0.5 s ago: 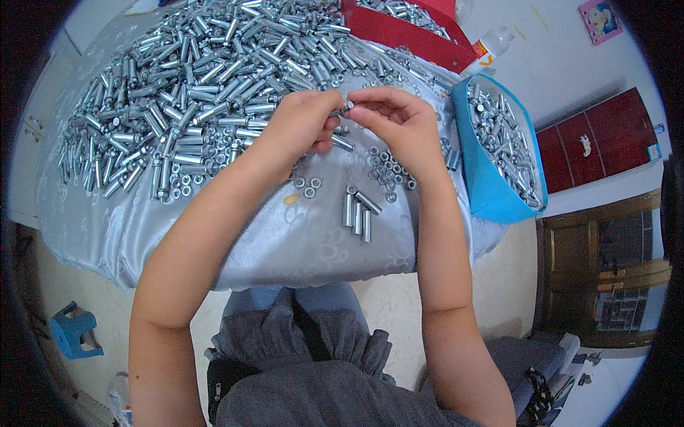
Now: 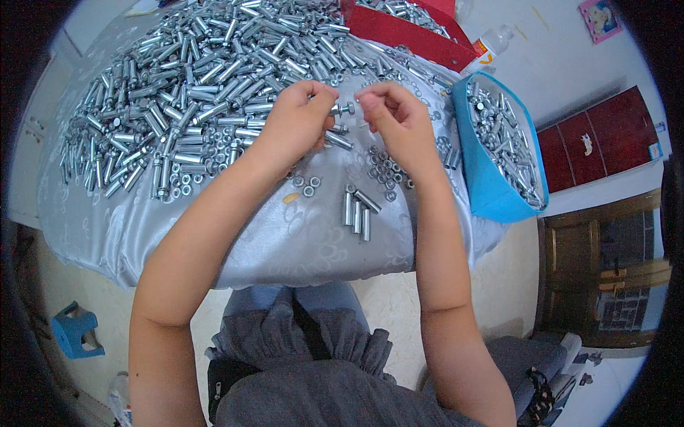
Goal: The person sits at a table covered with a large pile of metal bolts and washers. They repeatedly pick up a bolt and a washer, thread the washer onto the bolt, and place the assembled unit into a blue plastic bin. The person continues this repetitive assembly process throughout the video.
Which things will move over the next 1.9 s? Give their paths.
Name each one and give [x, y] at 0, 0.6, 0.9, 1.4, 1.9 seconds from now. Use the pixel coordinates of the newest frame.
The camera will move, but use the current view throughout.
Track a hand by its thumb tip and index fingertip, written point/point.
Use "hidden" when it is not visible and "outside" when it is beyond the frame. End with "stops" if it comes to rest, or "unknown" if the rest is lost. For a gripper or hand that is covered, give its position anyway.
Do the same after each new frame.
right hand: [354, 113]/[357, 104] [358, 119]/[360, 107] [354, 132]/[357, 109] [348, 125]/[355, 104] [351, 110]/[352, 124]

